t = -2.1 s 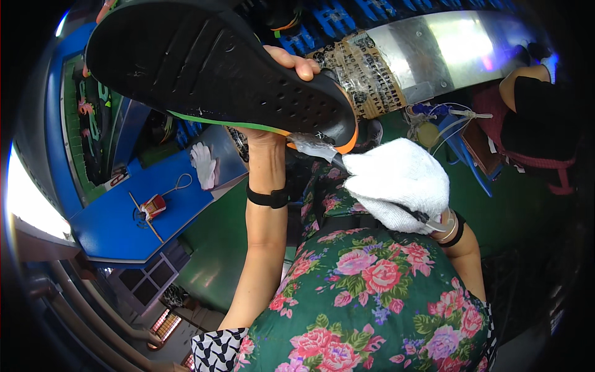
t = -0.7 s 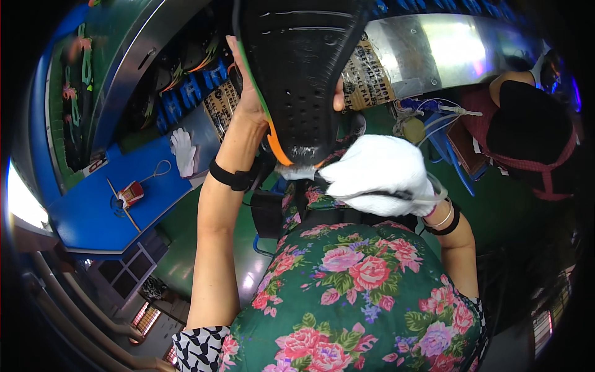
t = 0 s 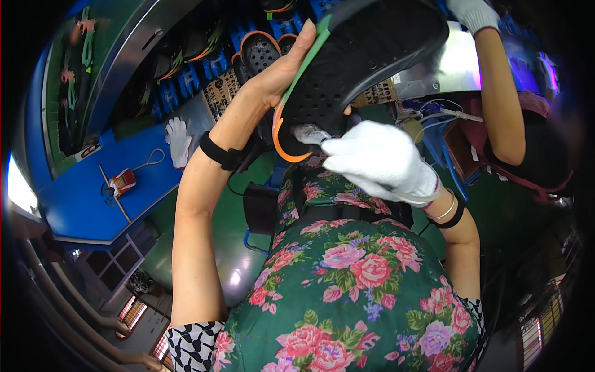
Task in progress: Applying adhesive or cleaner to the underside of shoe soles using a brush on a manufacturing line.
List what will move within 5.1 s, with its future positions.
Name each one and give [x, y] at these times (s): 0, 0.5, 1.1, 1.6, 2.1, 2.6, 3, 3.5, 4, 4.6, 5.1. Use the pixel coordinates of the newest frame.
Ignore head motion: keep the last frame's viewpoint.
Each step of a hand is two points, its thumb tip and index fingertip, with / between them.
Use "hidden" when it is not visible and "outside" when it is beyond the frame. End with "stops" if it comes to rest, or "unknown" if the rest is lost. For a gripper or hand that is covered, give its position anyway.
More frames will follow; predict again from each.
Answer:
black shoe sole with orange and green trim: [344, 65] [320, 79] [318, 68] [322, 77] [322, 58] [309, 68] [283, 40] [269, 34] [267, 29] [289, 30] [327, 46]
glue brush with feed tube: [332, 143] [355, 81] [355, 86] [352, 9] [306, 46] [334, 57] [318, 62] [303, 123] [321, 126] [328, 136] [318, 165]
left hand: [301, 27]/[356, 61] [290, 75]/[325, 68] [258, 99]/[324, 89] [279, 87]/[348, 74] [283, 96]/[332, 79] [277, 81]/[335, 70] [243, 62]/[323, 33] [234, 51]/[323, 16] [224, 53]/[317, 8] [233, 58]/[327, 27] [266, 57]/[334, 49]
right hand: [345, 171]/[332, 166] [376, 108]/[373, 91] [370, 117]/[372, 101] [382, 84]/[363, 38] [329, 112]/[312, 75] [348, 97]/[343, 82] [340, 113]/[328, 93] [334, 152]/[325, 136] [339, 159]/[330, 146] [344, 165]/[342, 158] [338, 195]/[321, 187]

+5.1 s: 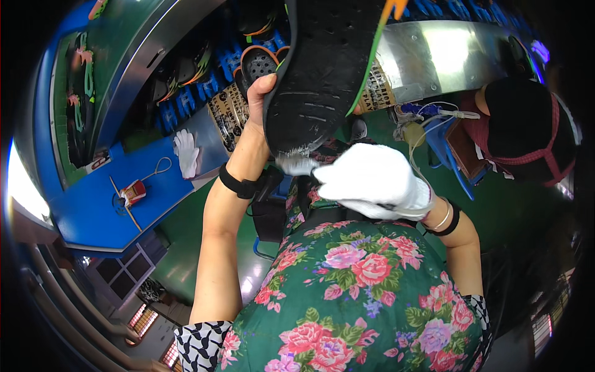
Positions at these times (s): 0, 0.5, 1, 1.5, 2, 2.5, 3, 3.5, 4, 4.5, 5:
black shoe sole with orange and green trim: [321, 60] [352, 78] [325, 65] [297, 79] [101, 82] [93, 50] stops
black shoe sole with orange and green trim: hidden hidden hidden hidden hidden hidden hidden outside [283, 47] [327, 81] [326, 90]
glue brush with feed tube: [318, 171] [324, 178] [312, 184] [318, 64] [337, 92] [366, 89] [400, 115] [394, 95] [397, 64] [357, 42] [327, 89]
left hand: [266, 74]/[329, 60] [284, 78]/[320, 77] [274, 73]/[311, 65] [254, 92]/[308, 77] [97, 103]/[110, 56] outside unknown
right hand: [338, 197]/[321, 190] [346, 202]/[334, 196] [334, 189]/[332, 183] [340, 89]/[326, 75] [353, 101]/[350, 85] [380, 95]/[377, 83] [411, 124]/[412, 113] [410, 102]/[407, 90] [418, 79]/[419, 59] [394, 83]/[398, 63] [360, 131]/[350, 105]

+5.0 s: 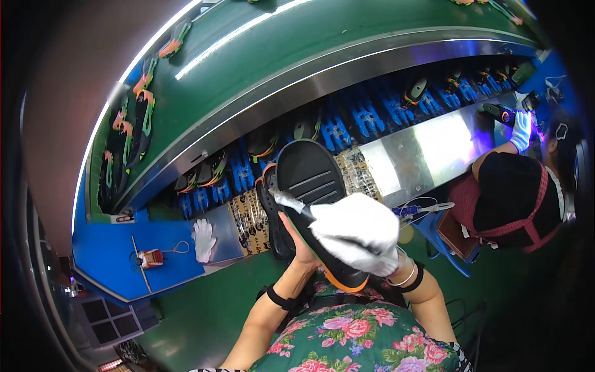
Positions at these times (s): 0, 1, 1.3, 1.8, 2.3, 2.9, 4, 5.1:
black shoe sole with orange and green trim: [316, 205] [306, 193] [308, 191] [297, 184] [291, 182] [290, 176] [280, 164] [283, 169]
glue brush with feed tube: [308, 212] [311, 223] [318, 227] [322, 226] [328, 238] [334, 238] [345, 233] [353, 237]
left hand: [271, 216]/[319, 200] [275, 201]/[315, 179] [273, 196]/[313, 179] [277, 196]/[328, 193] [266, 189]/[318, 173] [271, 187]/[321, 175] [230, 184]/[313, 161] [253, 182]/[318, 163]
right hand: [329, 237]/[320, 223] [332, 242]/[323, 229] [336, 246]/[328, 236] [337, 254]/[324, 246] [343, 257]/[340, 245] [347, 257]/[347, 249] [358, 252]/[357, 243] [360, 260]/[362, 255]

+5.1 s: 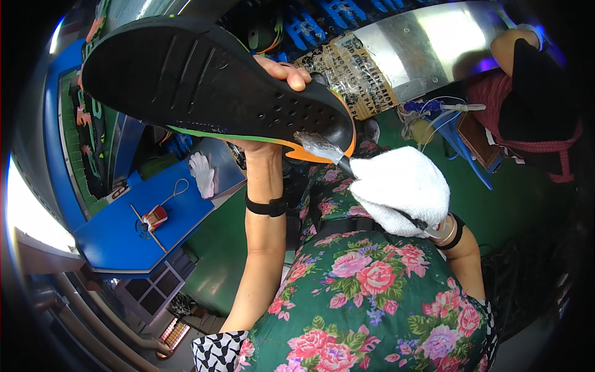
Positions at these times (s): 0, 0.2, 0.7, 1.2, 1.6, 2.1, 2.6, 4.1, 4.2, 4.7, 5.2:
black shoe sole with orange and green trim: [223, 93] [214, 100] [222, 93] [269, 72] [313, 30] [356, 15] [359, 9] [305, 5] [301, 1] [315, 17] [281, 51]
glue brush with feed tube: [345, 164] [343, 171] [334, 177] [373, 130] [393, 115] [418, 104] [423, 110] [395, 83] [395, 83] [410, 102] [387, 134]
left hand: [192, 124]/[273, 70] [202, 113]/[268, 76] [197, 131]/[285, 75] [189, 93]/[286, 34] [234, 65]/[284, 26] [361, 143]/[327, 92] [355, 134]/[342, 96] [133, 39]/[128, 31] [153, 43]/[146, 28] [250, 3]/outside [195, 75]/[294, 3]
right hand: [360, 194]/[359, 191] [361, 198]/[355, 197] [356, 208]/[344, 210] [398, 133]/[372, 111] [416, 117]/[386, 92] [437, 110]/[418, 85] [442, 119]/[424, 93] [403, 91]/[391, 65] [406, 92]/[389, 63] [432, 108]/[407, 81] [400, 154]/[395, 133]

